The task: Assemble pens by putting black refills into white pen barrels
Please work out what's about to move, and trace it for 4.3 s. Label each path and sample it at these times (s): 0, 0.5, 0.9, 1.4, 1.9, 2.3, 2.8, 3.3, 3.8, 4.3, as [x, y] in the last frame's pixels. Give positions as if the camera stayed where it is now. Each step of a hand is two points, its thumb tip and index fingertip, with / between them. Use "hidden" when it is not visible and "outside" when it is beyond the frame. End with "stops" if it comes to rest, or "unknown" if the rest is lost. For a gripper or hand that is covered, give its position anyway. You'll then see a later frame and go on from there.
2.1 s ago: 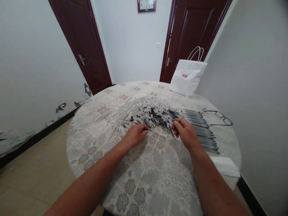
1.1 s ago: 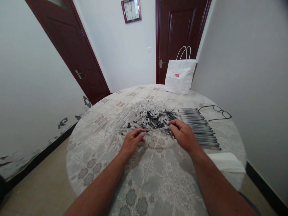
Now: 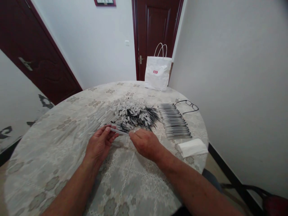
translucent white pen: [120, 132] [122, 133] [127, 134] [157, 125] [177, 126] hidden hidden hidden hidden hidden
black pen refill: hidden hidden hidden hidden hidden hidden hidden [127, 134] [134, 124] [142, 120]
left hand: [111, 129]/[111, 126] [113, 128]/[114, 127] [124, 134]/[123, 132] [125, 136]/[126, 134] [121, 135]/[123, 133] [110, 130]/[111, 129] [104, 129]/[106, 129] [108, 133]/[111, 131] [113, 147]/[118, 144] [120, 143]/[122, 143]
right hand: [133, 139]/[131, 139] [132, 137]/[130, 139] [135, 136]/[133, 137] [162, 126]/[161, 127] [180, 126]/[176, 125] [172, 123]/[169, 122] [132, 137]/[133, 136] [130, 137]/[131, 136] [136, 127]/[135, 127] [144, 121]/[144, 121]

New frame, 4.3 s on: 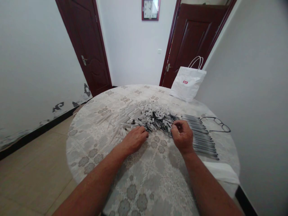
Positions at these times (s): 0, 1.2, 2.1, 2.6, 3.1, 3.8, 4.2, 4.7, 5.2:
translucent white pen barrel: hidden [136, 122] [136, 122] [139, 126] [143, 130] [132, 122] [129, 121] [126, 121] [125, 121]
black pen refill: [171, 124] [152, 129] [151, 131] [148, 132] hidden hidden hidden hidden hidden
left hand: [145, 138]/[146, 139] [137, 121]/[138, 121] [137, 121]/[137, 121] [142, 124]/[141, 125] [147, 131]/[147, 132] [132, 120]/[133, 120] [130, 118]/[131, 120] [128, 118]/[129, 120] [128, 119]/[128, 121]
right hand: [174, 125]/[174, 125] [157, 135]/[156, 137] [156, 136]/[155, 137] [153, 138]/[151, 137] [152, 139]/[152, 139] [159, 131]/[158, 131] [148, 140]/[145, 135] [146, 141]/[144, 135] [140, 139]/[136, 135]

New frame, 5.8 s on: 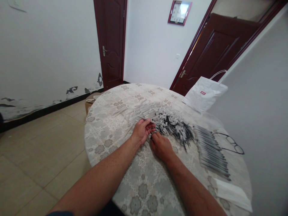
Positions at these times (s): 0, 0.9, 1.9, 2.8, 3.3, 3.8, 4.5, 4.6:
translucent white pen barrel: [146, 120] [152, 125] [160, 121] [160, 124] stops
left hand: [151, 120]/[149, 121] [158, 126]/[157, 126] [166, 123]/[163, 123] [166, 126]/[163, 127] stops
right hand: [153, 139]/[152, 139] [164, 132]/[163, 129] [170, 129]/[168, 127] [172, 130]/[167, 133] [170, 131]/[167, 131] [170, 130]/[166, 135] [168, 131]/[166, 131] [168, 132]/[166, 130]

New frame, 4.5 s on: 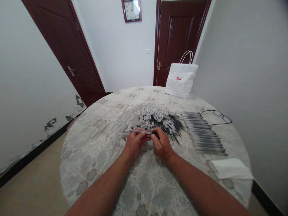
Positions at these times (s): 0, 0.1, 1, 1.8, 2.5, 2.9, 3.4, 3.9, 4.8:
translucent white pen barrel: [142, 132] [142, 132] [141, 131] [142, 131] [142, 131] [143, 131] [144, 132] [143, 132] [149, 126]
left hand: [145, 132]/[145, 133] [145, 132]/[145, 133] [146, 130]/[146, 131] [147, 131]/[147, 132] [147, 131]/[146, 132] [147, 131]/[147, 132] [148, 131]/[148, 132] [150, 132]/[150, 133] [140, 128]/[139, 126]
right hand: [153, 135]/[151, 135] [153, 135]/[151, 134] [154, 133]/[153, 136] [154, 132]/[153, 138] [154, 133]/[153, 135] [155, 131]/[154, 137] [155, 131]/[155, 138] [155, 132]/[153, 133] [161, 127]/[159, 127]

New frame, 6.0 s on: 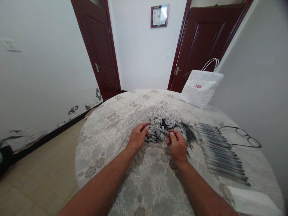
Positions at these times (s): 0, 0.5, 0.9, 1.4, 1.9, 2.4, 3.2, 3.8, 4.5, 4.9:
translucent white pen barrel: [159, 129] [155, 131] [152, 133] [152, 133] [153, 131] [151, 130] [153, 130] [155, 133] [224, 168] [225, 175]
left hand: [149, 127]/[151, 124] [143, 125]/[142, 125] [141, 124]/[140, 126] [143, 124]/[142, 126] [144, 124]/[143, 123] [146, 124]/[145, 124] [148, 124]/[146, 124] [155, 129]/[154, 128] [148, 124]/[149, 126] [149, 125]/[149, 127]
right hand: [171, 132]/[168, 132] [166, 134]/[165, 134] [162, 137]/[161, 137] [161, 137]/[160, 136] [163, 137]/[161, 134] [159, 139]/[156, 137] [159, 135]/[160, 137] [159, 139]/[158, 139] [239, 175]/[235, 176] [234, 179]/[231, 179]

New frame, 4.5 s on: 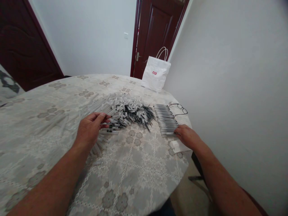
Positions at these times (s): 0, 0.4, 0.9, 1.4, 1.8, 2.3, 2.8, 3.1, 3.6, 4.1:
translucent white pen barrel: hidden hidden hidden hidden hidden [115, 121] [107, 118] [107, 118] [109, 120] [114, 124]
left hand: [106, 114]/[107, 116] [108, 115]/[109, 117] [105, 115]/[107, 117] [100, 115]/[101, 114] [102, 115]/[103, 115] [113, 118]/[114, 120] [113, 118]/[112, 123] [114, 119]/[112, 124] [115, 120]/[115, 124] [117, 122]/[119, 126]
right hand: [177, 134]/[175, 135] [174, 138]/[173, 138] [159, 134]/[157, 134] [114, 137]/[116, 136] [114, 139]/[112, 137] [122, 127]/[118, 122] [141, 125]/[143, 124] [143, 126]/[141, 125] [140, 123]/[137, 120] [126, 130]/[125, 127]

